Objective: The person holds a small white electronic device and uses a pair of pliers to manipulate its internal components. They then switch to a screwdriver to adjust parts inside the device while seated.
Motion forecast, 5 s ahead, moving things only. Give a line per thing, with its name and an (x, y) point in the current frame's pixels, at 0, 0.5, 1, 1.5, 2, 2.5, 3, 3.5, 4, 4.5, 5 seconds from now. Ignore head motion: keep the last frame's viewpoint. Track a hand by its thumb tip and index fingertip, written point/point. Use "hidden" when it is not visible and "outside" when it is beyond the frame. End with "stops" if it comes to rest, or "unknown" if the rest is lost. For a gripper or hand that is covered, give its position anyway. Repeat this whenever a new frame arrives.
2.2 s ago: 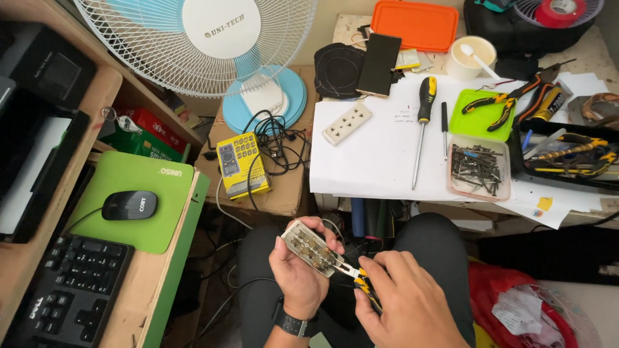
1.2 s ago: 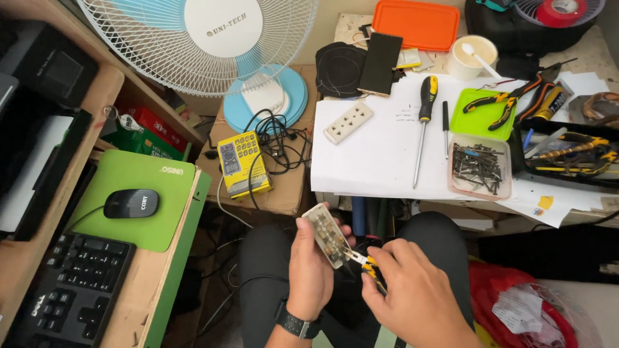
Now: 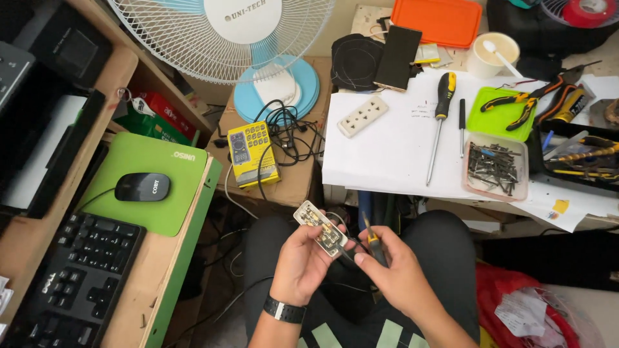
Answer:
opened white power strip with black cord: (320, 229) (318, 227) (321, 225) (317, 226) (324, 229) (334, 230) (323, 227) (316, 223) stops
yellow and black needle-nose pliers: (373, 241) (370, 238) (364, 230) (357, 232) (368, 227) (361, 221) (374, 222) (373, 245) (364, 251) stops
left hand: (322, 229)/(324, 218) (328, 231)/(320, 212) (337, 234)/(328, 211) (331, 233)/(323, 213) (337, 235)/(334, 216) (347, 236)/(344, 211) (334, 230)/(329, 212) (328, 226)/(319, 208) stops
right hand: (359, 255)/(360, 240) (356, 250)/(358, 233) (346, 239)/(352, 219) (340, 240)/(347, 220) (351, 238)/(357, 217) (346, 233)/(351, 210) (358, 230)/(358, 220) (363, 255)/(369, 230) (356, 264)/(363, 239) stops

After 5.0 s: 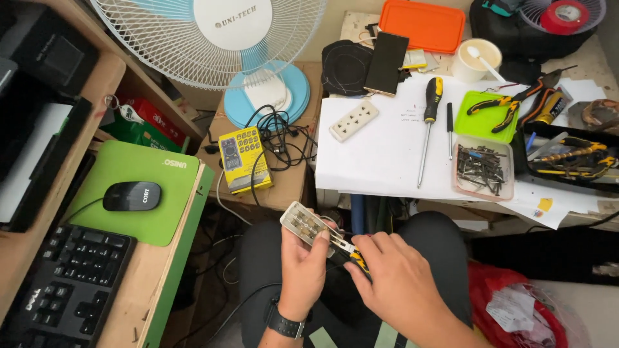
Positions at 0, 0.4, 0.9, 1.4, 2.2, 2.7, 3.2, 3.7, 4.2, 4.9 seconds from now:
yellow and black needle-nose pliers: (357, 255) (356, 256) (354, 255) (354, 256) (362, 258) (353, 270) (354, 266) stops
right hand: (350, 267)/(356, 246) (350, 266)/(356, 243) (350, 264)/(354, 245) (349, 263)/(357, 250) (354, 268)/(362, 247) (347, 281)/(351, 255) (348, 278)/(354, 253) (350, 277)/(360, 263) (350, 275)/(358, 258) (348, 275)/(361, 262)

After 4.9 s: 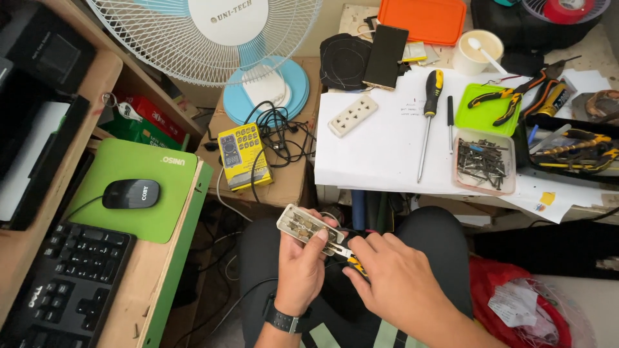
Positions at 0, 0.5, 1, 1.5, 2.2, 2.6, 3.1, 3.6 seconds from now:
opened white power strip with black cord: (309, 229) (306, 227) (307, 228) (305, 228) (333, 233) (344, 232) (348, 223) (347, 223)
yellow and black needle-nose pliers: (354, 259) (351, 259) (348, 257) (346, 256) (387, 153) (389, 133) (394, 139) (394, 139)
left hand: (324, 230)/(316, 219) (317, 224)/(310, 217) (317, 223)/(306, 212) (316, 223)/(302, 210) (345, 235)/(342, 222) (357, 233)/(359, 214) (360, 231)/(362, 200) (358, 233)/(366, 211)
right hand: (348, 271)/(361, 258) (346, 269)/(352, 245) (344, 267)/(348, 243) (343, 269)/(347, 245) (378, 161)/(394, 144) (372, 140)/(390, 128) (370, 250)/(365, 233) (471, 276)/(463, 273)

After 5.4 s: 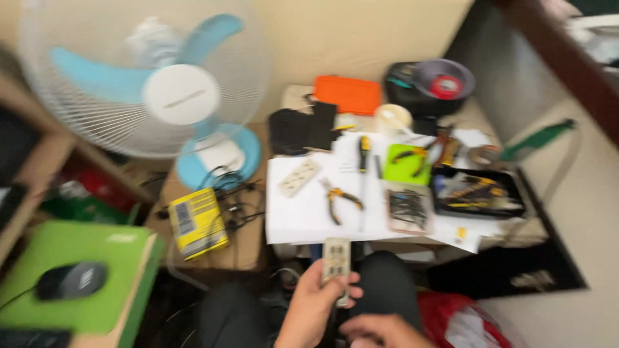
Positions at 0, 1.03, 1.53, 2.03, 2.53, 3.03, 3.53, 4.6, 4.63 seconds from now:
opened white power strip with black cord: (336, 270) (328, 232) (325, 216) (321, 217) (323, 217) (325, 218) (327, 218) (391, 320) (390, 322)
thin silver precision tool: hidden (452, 185) (452, 185) (452, 185) (452, 185) (452, 185) (452, 185) (430, 246) (424, 248)
right hand: (354, 344)/(341, 330) (507, 229)/(499, 220) (509, 204)/(500, 191) (527, 218)/(499, 207) (496, 206)/(481, 200) (486, 208)/(482, 204) (506, 207)/(495, 202) (449, 266)/(435, 259) (442, 270)/(430, 262)

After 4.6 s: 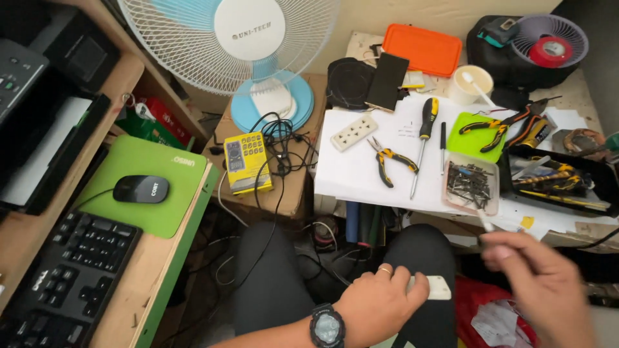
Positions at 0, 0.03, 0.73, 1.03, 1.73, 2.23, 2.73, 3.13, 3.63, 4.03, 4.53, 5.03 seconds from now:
opened white power strip with black cord: (424, 287) (422, 288) (379, 259) (366, 241) (335, 252) (334, 258) (342, 263) stops
thin silver precision tool: (486, 224) (478, 225) (473, 236) (455, 234) (422, 255) (410, 273) (391, 277) (389, 274) (385, 276) (385, 269) stops
left hand: (412, 294)/(423, 275) (410, 294)/(420, 276) (362, 275)/(373, 253) (361, 259)/(365, 239) (321, 244)/(350, 244) (322, 247)/(356, 249) (331, 250)/(356, 246) (337, 251)/(357, 249) (334, 249)/(355, 253) stops
right hand: (502, 250)/(487, 240) (493, 252)/(480, 241) (479, 241)/(463, 231) (445, 241)/(437, 230) (386, 264)/(386, 255) (373, 269)/(376, 259) (364, 273)/(361, 262) (365, 272)/(360, 264) (362, 269)/(357, 263) stops

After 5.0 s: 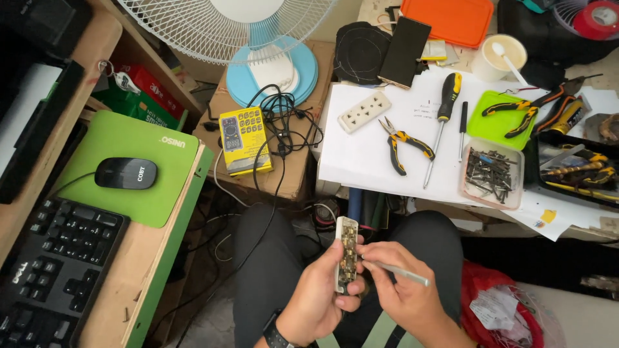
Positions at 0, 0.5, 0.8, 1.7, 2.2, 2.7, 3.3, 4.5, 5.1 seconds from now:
thin silver precision tool: (396, 270) (403, 256) (400, 259) (402, 269) (400, 264) (398, 273) (397, 265) (407, 270) (407, 265)

